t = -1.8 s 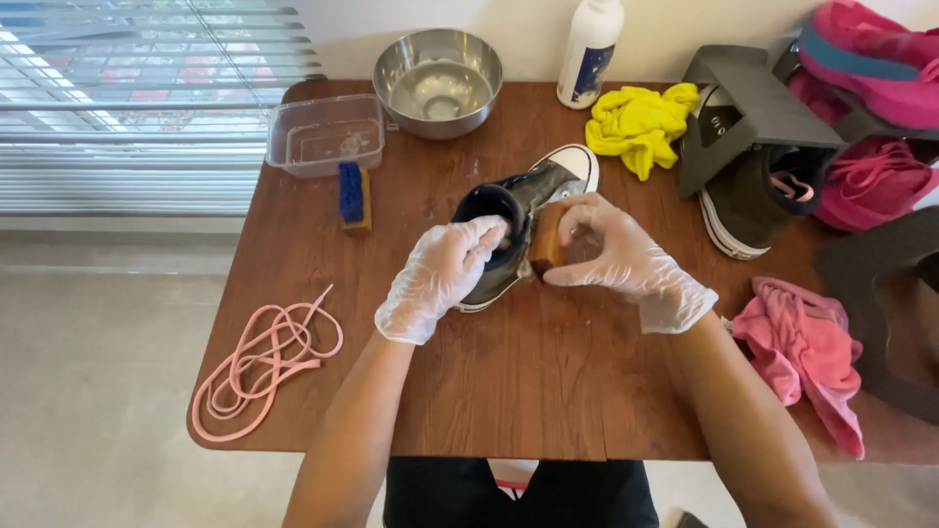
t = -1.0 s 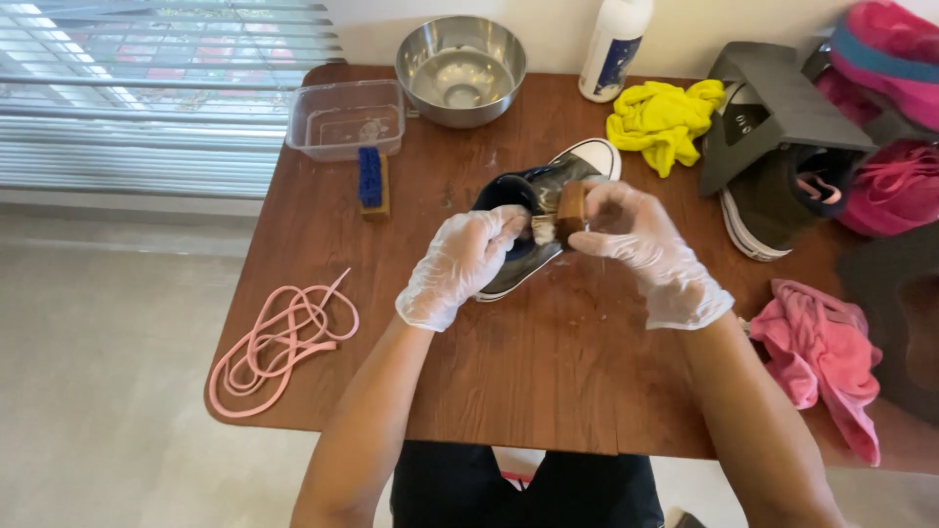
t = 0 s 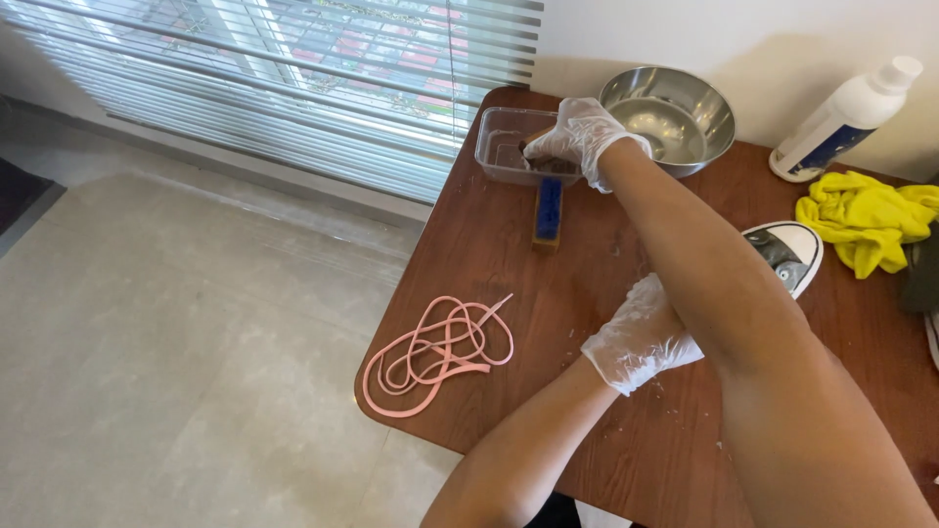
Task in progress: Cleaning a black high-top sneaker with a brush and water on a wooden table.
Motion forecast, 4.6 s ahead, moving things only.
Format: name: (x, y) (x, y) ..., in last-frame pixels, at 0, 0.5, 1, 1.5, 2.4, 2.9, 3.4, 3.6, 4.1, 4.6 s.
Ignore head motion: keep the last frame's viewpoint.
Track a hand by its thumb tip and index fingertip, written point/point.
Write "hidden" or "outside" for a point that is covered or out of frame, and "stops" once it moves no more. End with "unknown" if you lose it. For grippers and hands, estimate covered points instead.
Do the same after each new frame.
black high-top sneaker: (766, 267) (775, 269) (738, 306) (763, 274) (769, 308) (781, 302) (792, 307) (798, 310) (797, 313) (795, 305)
wooden brush with pale bristles: (537, 145) (538, 143) (712, 121) (810, 302) (838, 316) (752, 368) (762, 370) (802, 350) (830, 338) (772, 375)
left hand: (695, 311)/(685, 309) (702, 321)/(679, 330) (711, 361)/(714, 325) (733, 297)/(722, 272) (737, 346)/(727, 306) (753, 351)/(731, 303) (764, 339)/(754, 299) (782, 355)/(772, 307) (782, 394)/(776, 325) (757, 335)/(782, 316)
right hand: (533, 162)/(554, 158) (527, 133)/(559, 131) (755, 105)/(712, 126) (759, 339)/(828, 321) (787, 353)/(864, 347) (719, 422)/(788, 393) (728, 416)/(799, 397) (755, 388)/(839, 380) (784, 370)/(867, 365) (728, 421)/(814, 409)

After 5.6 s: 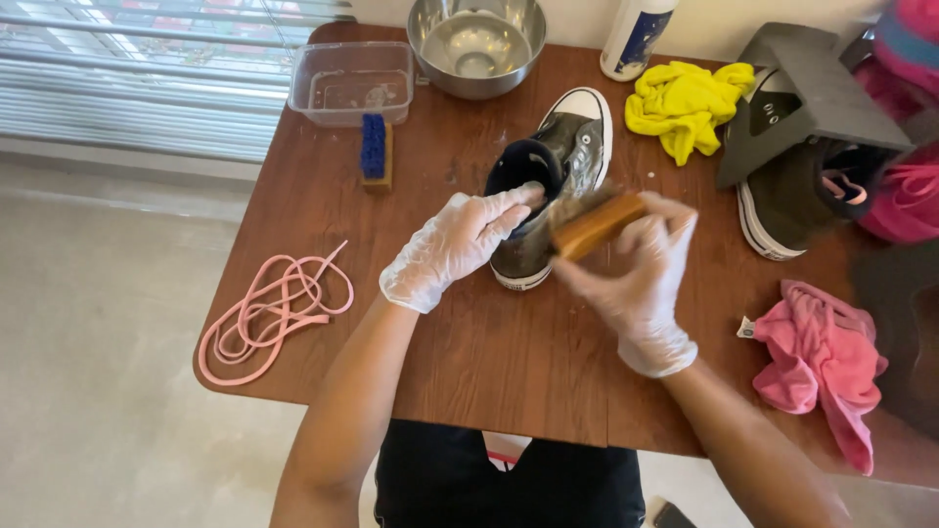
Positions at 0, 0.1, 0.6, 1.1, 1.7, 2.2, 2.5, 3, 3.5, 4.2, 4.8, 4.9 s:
black high-top sneaker: (550, 179) (549, 173) (544, 174) (553, 178) (549, 180) (550, 181) (553, 186) (561, 197) stops
wooden brush with pale bristles: (594, 224) (529, 266) (587, 222) (616, 202) (578, 221) (600, 199) (621, 186) (640, 182) (665, 160) (644, 177) (575, 277) (590, 269)
left hand: (530, 210)/(544, 188) (526, 211)/(543, 187) (526, 204)/(547, 186) (539, 215)/(543, 231) (537, 222)/(542, 195) (537, 229)/(536, 203) (546, 236)/(539, 207) (535, 236)/(534, 216) (533, 241)/(533, 223) (534, 236)/(534, 214) (560, 245)/(552, 210) (562, 250)/(555, 212)
right hand: (554, 260)/(628, 254) (507, 307)/(565, 289) (552, 267)/(619, 245) (584, 241)/(653, 220) (554, 261)/(611, 235) (576, 237)/(631, 219) (595, 228)/(646, 218) (615, 225)/(666, 208) (626, 197)/(681, 192) (611, 209)/(670, 208) (546, 320)/(605, 307) (559, 309)/(620, 298)

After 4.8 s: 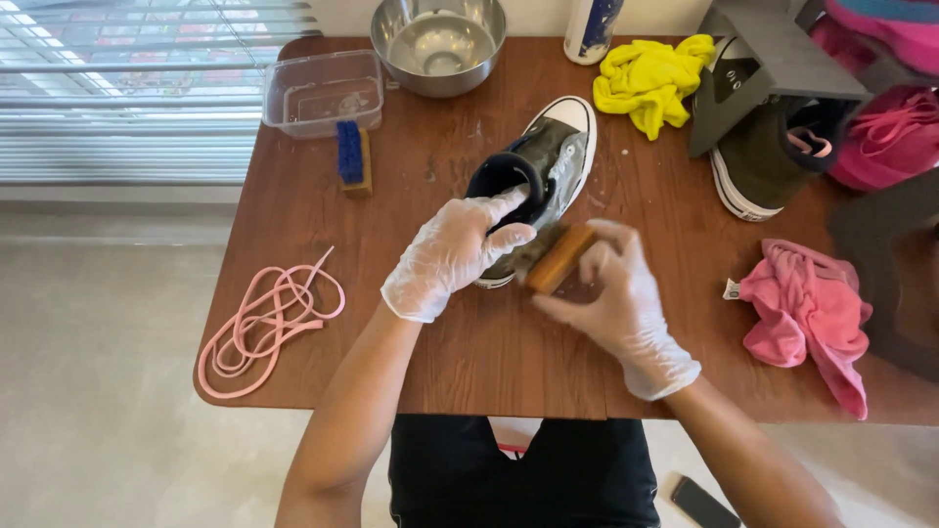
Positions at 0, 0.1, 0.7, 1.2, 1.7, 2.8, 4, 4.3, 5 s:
black high-top sneaker: (534, 180) (532, 183) (536, 187) (531, 184) (527, 195) (533, 198) (535, 204) (535, 208) (538, 218)
wooden brush with pale bristles: (558, 257) (571, 247) (583, 241) (585, 209) (553, 235) (568, 124) (555, 134) (545, 145) (517, 169)
left hand: (537, 226)/(528, 194) (540, 231)/(531, 195) (537, 235)/(532, 200) (546, 238)/(538, 214) (520, 243)/(521, 239) (558, 265)/(496, 244) (532, 219)/(496, 241) (541, 210)/(509, 237) (525, 227)/(497, 246)
right hand: (534, 302)/(589, 283) (545, 290)/(603, 272) (552, 285)/(612, 274) (574, 259)/(622, 228) (556, 292)/(576, 242) (545, 158)/(583, 120) (535, 162)/(576, 145) (528, 174)/(568, 148) (519, 189)/(550, 156)

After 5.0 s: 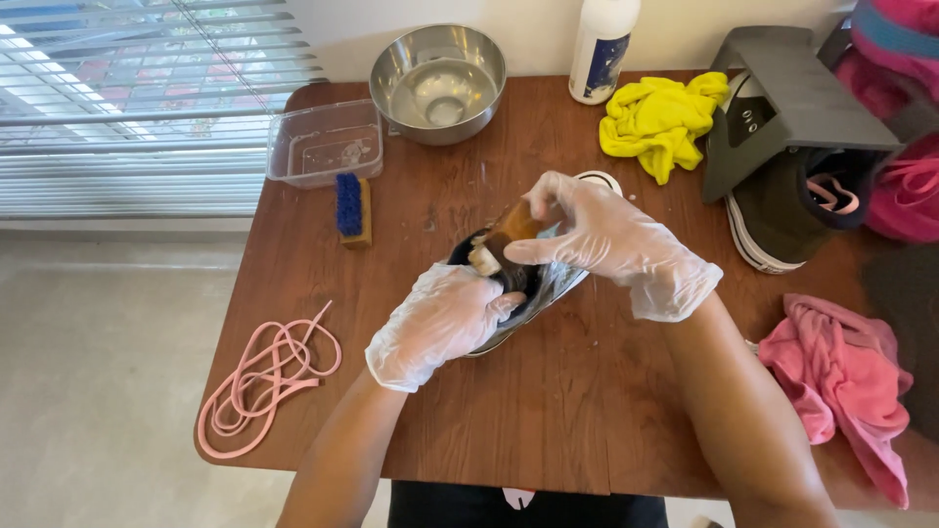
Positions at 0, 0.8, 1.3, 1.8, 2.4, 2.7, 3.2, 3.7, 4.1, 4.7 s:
black high-top sneaker: (534, 279) (527, 267) (528, 262) (521, 272) (515, 282) (523, 268) (513, 283) (512, 284) (523, 289) (521, 282)
wooden brush with pale bristles: (508, 235) (564, 198) (582, 198) (561, 231) (535, 232) (578, 215) (540, 259) (536, 254) (544, 250) (565, 224)
left hand: (520, 290)/(493, 306) (517, 298)/(492, 314) (511, 270)/(498, 287) (499, 247)/(497, 266) (494, 245)/(495, 269) (498, 248)/(497, 271) (498, 247)/(502, 270) (501, 250)/(503, 276) (506, 248)/(504, 285) (501, 240)/(499, 293)
right hand: (509, 257)/(543, 219) (548, 233)/(591, 195) (564, 232)/(605, 199) (556, 259)/(582, 222) (531, 262)/(565, 211) (559, 249)/(589, 196) (530, 292)/(544, 233) (529, 283)/(539, 228) (527, 275)/(550, 233) (545, 269)/(562, 201)

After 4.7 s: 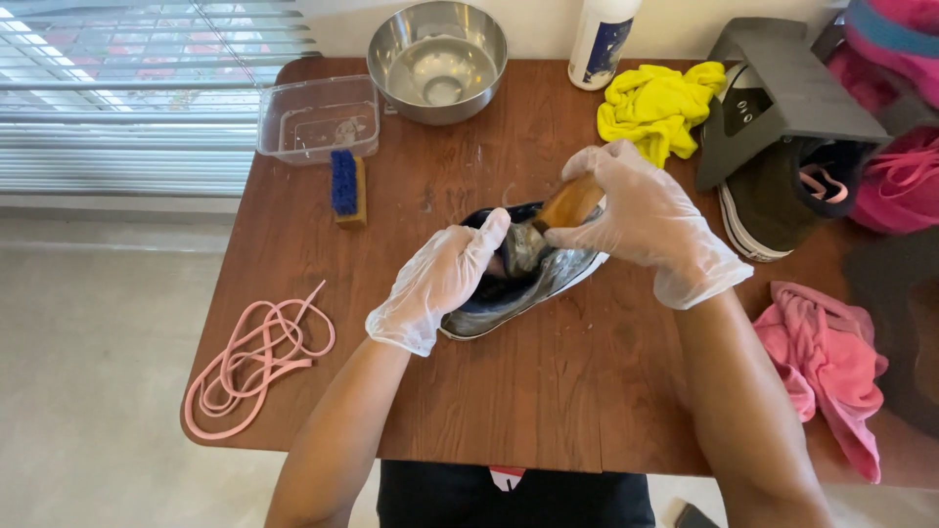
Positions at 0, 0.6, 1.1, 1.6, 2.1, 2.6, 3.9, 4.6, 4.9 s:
wooden brush with pale bristles: (568, 204) (539, 205) (547, 149) (564, 174) (557, 194) (538, 184) (545, 232) (550, 218) (538, 191)
left hand: (506, 217)/(499, 272) (503, 212)/(489, 266) (500, 210)/(458, 261) (506, 225)/(492, 269) (511, 237)/(505, 247) (507, 241)/(495, 245) (516, 241)/(511, 229) (509, 238)/(507, 263) (504, 235)/(505, 259)
right hand: (548, 249)/(565, 182) (556, 258)/(525, 165) (543, 197)/(552, 116) (541, 216)/(565, 140) (529, 215)/(578, 170) (518, 204)/(555, 170) (548, 279)/(570, 208) (550, 265)/(570, 197) (533, 231)/(567, 171)

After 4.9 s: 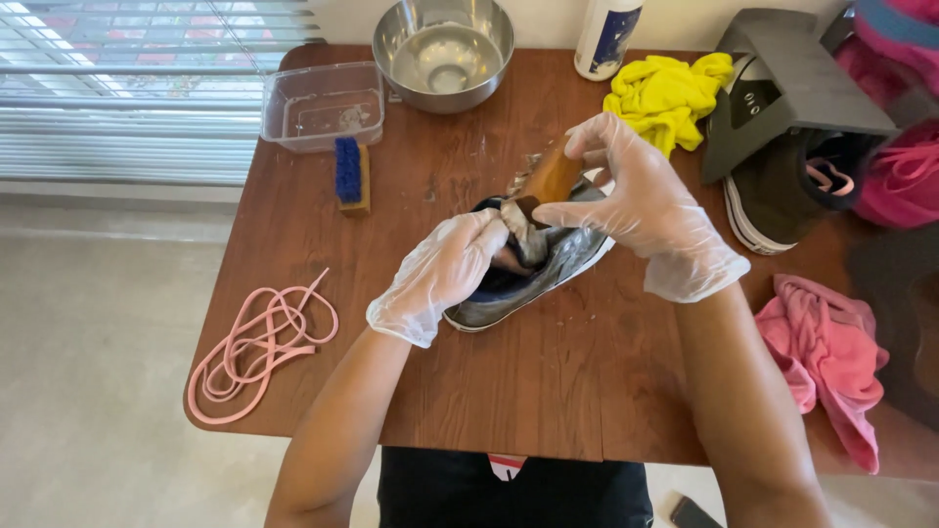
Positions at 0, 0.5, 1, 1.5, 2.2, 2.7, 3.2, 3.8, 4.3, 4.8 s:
black high-top sneaker: (534, 252) (541, 243) (533, 255) (541, 250) (545, 243) (542, 236) (530, 237) (528, 223) (527, 222) (521, 218)
wooden brush with pale bristles: (546, 179) (617, 175) (561, 207) (609, 171) (623, 218) (550, 303) (566, 259) (509, 295) (520, 281) (531, 259)
left hand: (511, 223)/(511, 248) (523, 237)/(515, 255) (510, 228)/(509, 240) (512, 233)/(508, 244) (515, 235)/(503, 236) (514, 232)/(506, 226) (503, 219)/(492, 211) (486, 200)/(475, 191) (480, 203)/(476, 193) (474, 195)/(467, 185)
right hand: (540, 220)/(575, 159) (596, 216)/(630, 158) (548, 245)/(569, 188) (584, 203)/(630, 157) (599, 258)/(645, 211) (533, 356)/(556, 286) (555, 314)/(602, 262) (497, 361)/(533, 303) (508, 341)/(552, 294) (507, 310)/(563, 280)

